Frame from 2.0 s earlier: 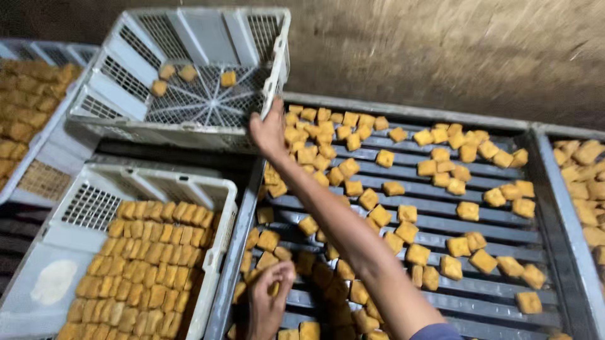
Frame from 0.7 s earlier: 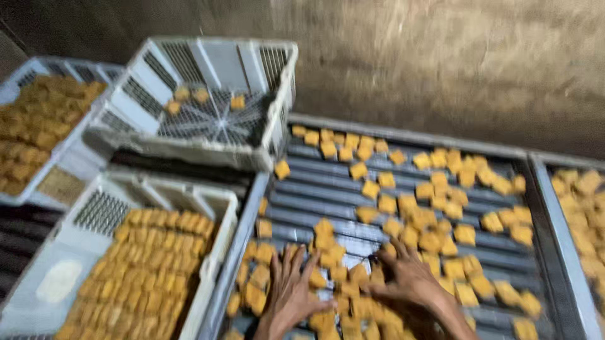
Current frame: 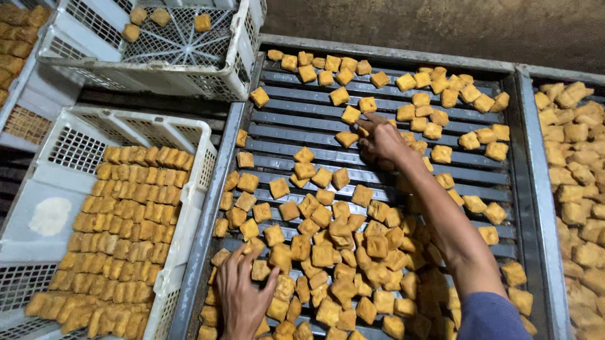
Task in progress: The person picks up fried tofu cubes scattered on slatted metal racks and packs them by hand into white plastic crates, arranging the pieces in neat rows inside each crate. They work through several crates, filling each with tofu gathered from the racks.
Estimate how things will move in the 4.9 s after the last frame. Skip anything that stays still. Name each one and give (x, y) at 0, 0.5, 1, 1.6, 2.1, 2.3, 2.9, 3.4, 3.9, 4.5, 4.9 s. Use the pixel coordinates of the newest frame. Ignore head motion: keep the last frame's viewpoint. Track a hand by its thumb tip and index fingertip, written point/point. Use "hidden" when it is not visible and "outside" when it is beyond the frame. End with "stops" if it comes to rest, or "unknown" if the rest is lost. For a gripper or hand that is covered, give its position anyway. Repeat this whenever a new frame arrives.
fried tofu cube: (347, 139) (334, 140) (198, 40) (132, 79) (132, 79) (132, 79) (132, 79) hidden hidden hidden hidden
left hand: (276, 274)/(253, 254) (250, 277)/(240, 270) (255, 269)/(242, 256) (311, 53)/(279, 41) (306, 89)/(303, 88) (298, 61)/(283, 45) (318, 113)/(315, 109) (404, 103)/(398, 98) (401, 112)/(410, 102) (361, 215)/(358, 200) (324, 226)/(308, 188)
right hand: (366, 140)/(357, 124) (330, 147)/(330, 134) (314, 41)/(317, 34) (323, 80)/(350, 56) (328, 90)/(336, 84) (301, 70)/(312, 49) (427, 85)/(425, 84) (435, 117)/(437, 114) (394, 126)/(397, 115) (417, 175)/(425, 157) (437, 174)/(432, 166)

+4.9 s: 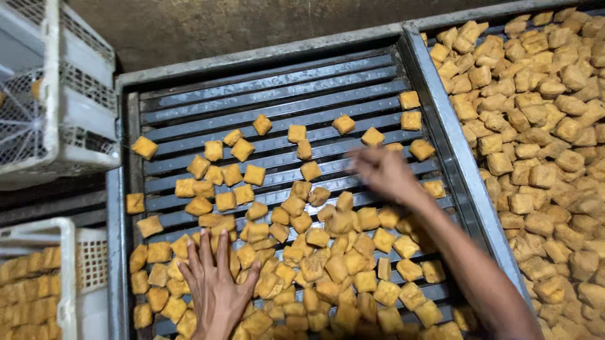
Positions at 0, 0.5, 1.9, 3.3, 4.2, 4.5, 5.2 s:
handful of fried tofu cubes: hidden (341, 118) (251, 122) outside hidden hidden hidden
left hand: (257, 264)/(226, 231) (206, 323)/(189, 310) outside outside outside outside outside
right hand: (356, 165)/(351, 156) (336, 127)/(343, 104) (248, 147)/(248, 99) outside outside (228, 208)/(211, 206) (201, 213)/(199, 210)

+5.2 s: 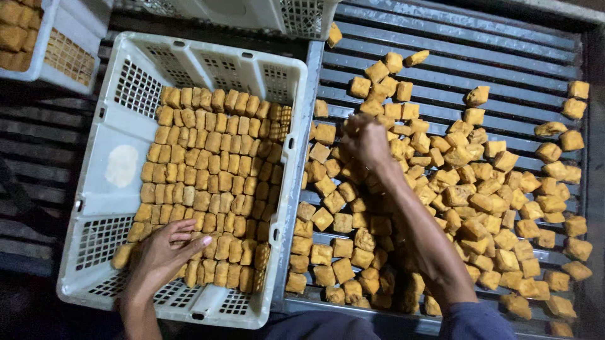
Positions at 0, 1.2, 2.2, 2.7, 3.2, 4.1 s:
handful of fried tofu cubes: (350, 132) (372, 95) (341, 91) (361, 100) (215, 169) (161, 219)
left hand: (208, 239)/(189, 224) (197, 235)/(178, 218) (199, 226)/(179, 209) (196, 219)/(177, 204) (164, 195)/(155, 184) (141, 218)/(154, 206)
right hand: (348, 126)/(345, 122) (364, 117)/(368, 78) (314, 97)/(370, 63) (324, 110)/(394, 77) (226, 206)/(238, 112) (175, 227)/(148, 215)

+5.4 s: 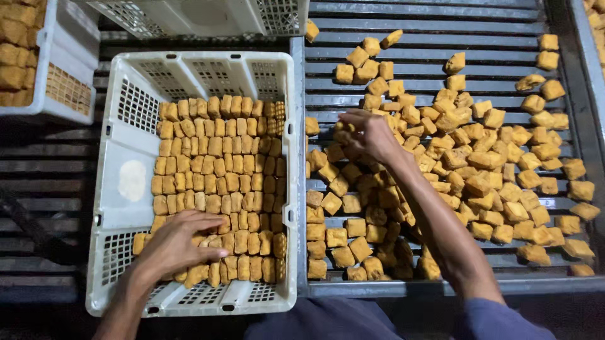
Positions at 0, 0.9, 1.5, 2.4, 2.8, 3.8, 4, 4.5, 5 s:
handful of fried tofu cubes: (175, 244) (158, 239) (158, 239) (158, 239) (158, 239) hidden hidden hidden hidden
handful of fried tofu cubes: (346, 130) (326, 117) (316, 150) (323, 136) (241, 172) (255, 215) (249, 221) stops
handful of fried tofu cubes: hidden hidden hidden hidden hidden hidden hidden (337, 171) (374, 128)
left hand: (223, 258)/(226, 224) (256, 257)/(257, 237) (273, 258)/(270, 232) (259, 203)/(256, 186) (224, 182)/(226, 167) (235, 229)/(240, 202) (229, 222)/(225, 205) (227, 218)/(216, 202) (219, 211)/(209, 194)
right hand: (352, 131)/(344, 121) (326, 131)/(319, 101) (317, 163)/(305, 139) (315, 171)/(332, 93) (265, 204)/(233, 145) (278, 192)/(255, 183) (350, 142)/(345, 135) (339, 164)/(333, 153) (364, 129)/(367, 122)

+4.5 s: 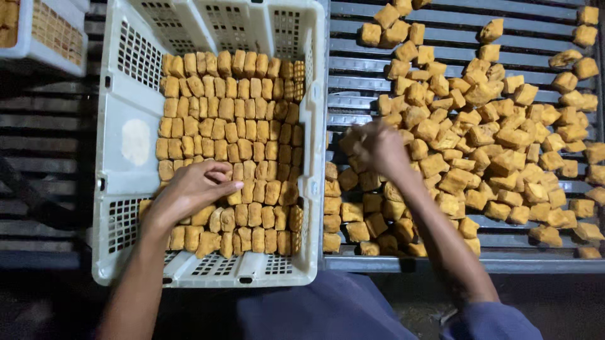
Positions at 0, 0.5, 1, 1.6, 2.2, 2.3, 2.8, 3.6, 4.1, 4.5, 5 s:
handful of fried tofu cubes: (355, 144) (400, 98) (367, 111) (399, 41) (389, 19) (402, 24) (464, 12) (413, 8) (298, 68) (214, 102) (179, 164)
left hand: (240, 188)/(226, 171) (232, 180)/(219, 161) (227, 179)/(217, 159) (223, 178)/(212, 160) (216, 175)/(204, 155) (218, 176)/(208, 154) (213, 180)/(202, 160) (218, 159)/(201, 130) (272, 133)/(239, 92) (222, 155)/(175, 113) (162, 172)/(183, 116)
right hand: (359, 136)/(353, 124) (389, 99)/(392, 92) (368, 103)/(368, 78) (388, 40)/(415, 6) (366, 38)/outside (377, 47)/outside (432, 20)/outside (373, 30)/outside (256, 104)/(313, 17) (201, 158)/(216, 45) (207, 189)/(169, 174)

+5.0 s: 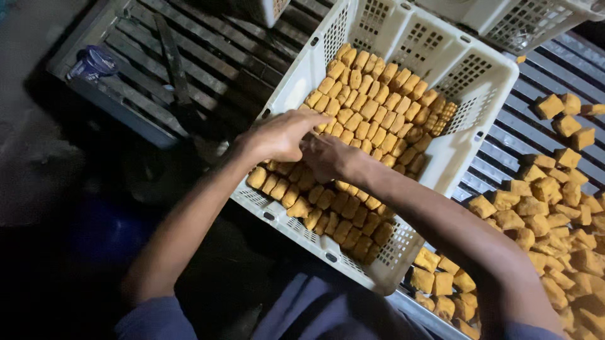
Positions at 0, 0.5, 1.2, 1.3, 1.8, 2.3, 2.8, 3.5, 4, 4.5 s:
handful of fried tofu cubes: hidden hidden hidden hidden hidden hidden (477, 232) (398, 219) hidden hidden
left hand: (293, 145)/(340, 113) (292, 159)/(298, 147) (319, 183)/(328, 162) (328, 161)/(333, 141) (328, 117)/(330, 105) (323, 112)/(324, 100) (382, 232)/(390, 211) (358, 215)/(359, 214) (351, 217)/(364, 212) (329, 219)/(336, 206)
right hand: (313, 179)/(291, 150) (316, 175)/(306, 156) (362, 190)/(352, 184) (353, 190)/(344, 183) (320, 168)/(328, 167) (290, 147)/(285, 107) (477, 239)/(475, 222) (414, 227)/(408, 225) (360, 226)/(359, 220) (372, 242)/(378, 217)

